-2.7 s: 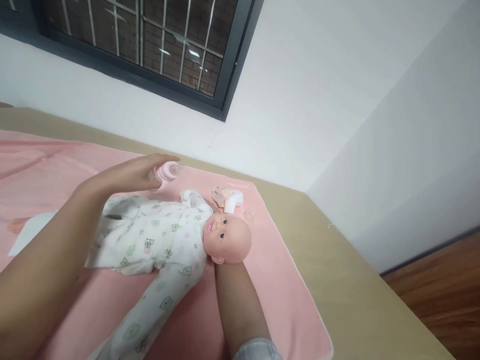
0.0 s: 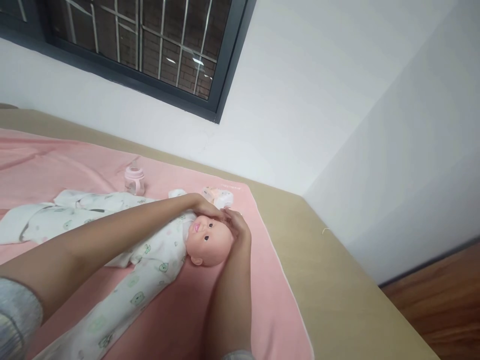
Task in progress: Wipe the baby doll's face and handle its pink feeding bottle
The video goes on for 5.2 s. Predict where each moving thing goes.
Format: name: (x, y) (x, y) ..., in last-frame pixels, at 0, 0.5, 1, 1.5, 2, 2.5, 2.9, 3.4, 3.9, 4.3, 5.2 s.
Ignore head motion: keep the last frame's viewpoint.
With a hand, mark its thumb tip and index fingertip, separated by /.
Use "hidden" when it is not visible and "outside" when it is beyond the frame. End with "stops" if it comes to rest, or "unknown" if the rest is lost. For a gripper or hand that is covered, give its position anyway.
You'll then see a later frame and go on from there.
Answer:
folded white wipe: (222, 201) (215, 203) (210, 201) (187, 213) (192, 223) (192, 222) (194, 219) (199, 218) (199, 221) (201, 223) (193, 227)
left hand: (225, 223)/(221, 232) (215, 200)/(219, 194) (215, 206)/(209, 201) (191, 216)/(195, 218) (192, 228)/(196, 229) (189, 224)/(192, 225) (191, 221)/(194, 222) (194, 219)/(202, 220) (195, 223)/(203, 225) (197, 223)/(205, 226) (190, 228)/(195, 229)
right hand: (223, 208)/(222, 210) (226, 205)/(221, 206) (232, 207)/(222, 204) (224, 204)/(217, 202) (219, 205)/(213, 203) stops

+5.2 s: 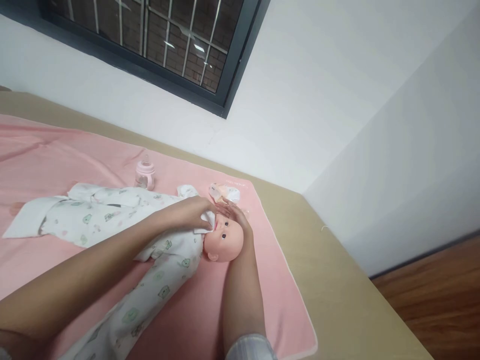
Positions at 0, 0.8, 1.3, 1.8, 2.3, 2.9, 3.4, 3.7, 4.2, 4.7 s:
folded white wipe: (205, 223) (207, 215) (211, 212) (212, 219) (207, 217) (205, 221) (206, 216) (210, 215) (212, 213) (212, 217)
left hand: (208, 225)/(212, 226) (207, 216)/(211, 218) (211, 213)/(214, 215) (214, 220)/(219, 222) (212, 217)/(213, 218) (207, 223)/(209, 225) (207, 218)/(210, 220) (209, 216)/(213, 220) (213, 214)/(216, 216) (216, 220)/(218, 222)

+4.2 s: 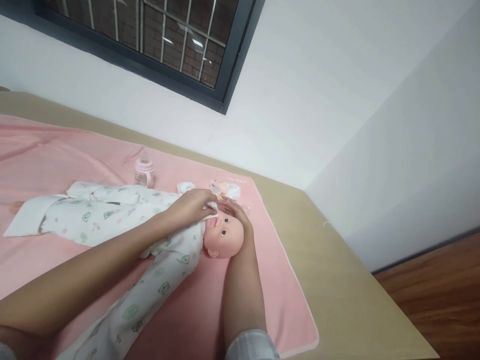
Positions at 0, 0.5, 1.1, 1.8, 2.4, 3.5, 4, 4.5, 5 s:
folded white wipe: (211, 210) (212, 214) (207, 202) (216, 190) (226, 181) (223, 186) stops
left hand: (213, 211)/(216, 212) (216, 217)/(218, 219) (210, 198)/(213, 193) (205, 183)/(205, 178) (177, 158)/(173, 152) (148, 152)/(142, 146) (141, 171)/(134, 148) (145, 177)/(146, 160) (147, 178)/(145, 161)
right hand: (227, 201)/(222, 197) (227, 201)/(223, 197) (235, 199)/(227, 199) (235, 192)/(228, 193) (231, 197)/(230, 188) (239, 199)/(235, 192) (265, 203)/(264, 200) (241, 210)/(250, 203) (242, 212)/(253, 203)

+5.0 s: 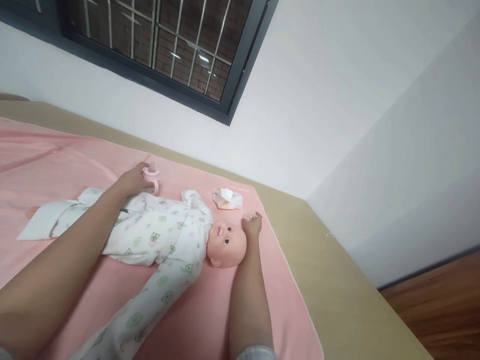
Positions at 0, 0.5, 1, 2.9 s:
pink feeding bottle: (150, 179) (153, 170) (203, 193) (255, 212)
clear bottle cap: (250, 217) (258, 206) (239, 174) (263, 204)
left hand: (154, 186)/(152, 169) (162, 173)/(155, 157) (203, 200)/(214, 181) unknown
right hand: (244, 221)/(255, 212) (250, 204)/(259, 200) (230, 179)/(244, 162) (253, 209)/(264, 201)

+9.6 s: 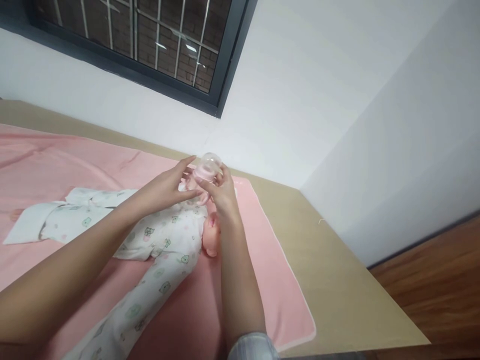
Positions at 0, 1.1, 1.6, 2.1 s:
pink feeding bottle: (203, 178) (149, 169) (143, 172) (137, 175)
clear bottle cap: (211, 164) (254, 195) (242, 210) (243, 210)
left hand: (203, 192)/(194, 157) (153, 173)/(150, 155) unknown
right hand: (197, 177)/(214, 161) (244, 196)/(254, 194) (234, 211)/(247, 207) (234, 210)/(249, 206)

